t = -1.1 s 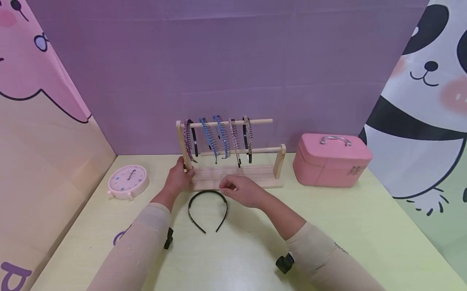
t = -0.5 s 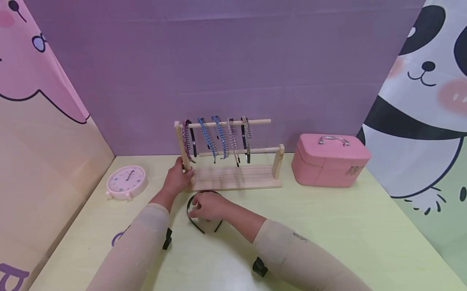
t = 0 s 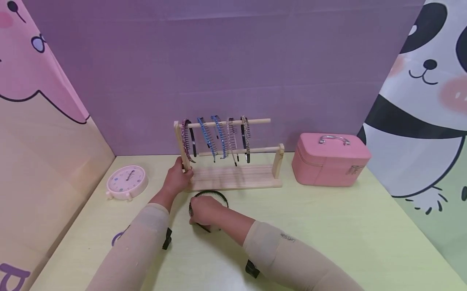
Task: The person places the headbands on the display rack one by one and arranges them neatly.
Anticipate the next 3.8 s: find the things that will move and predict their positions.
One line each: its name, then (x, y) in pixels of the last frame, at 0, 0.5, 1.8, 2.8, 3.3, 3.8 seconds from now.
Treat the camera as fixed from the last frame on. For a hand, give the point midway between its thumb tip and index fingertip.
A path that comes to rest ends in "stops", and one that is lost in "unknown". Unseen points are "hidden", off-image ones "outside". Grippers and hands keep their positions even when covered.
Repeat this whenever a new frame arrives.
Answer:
black toothed headband with rhinestones: (209, 192) (220, 192) (282, 149) (266, 95) (256, 116) (256, 122)
right hand: (203, 216) (216, 214) (290, 160) (275, 126) (267, 140) (268, 146)

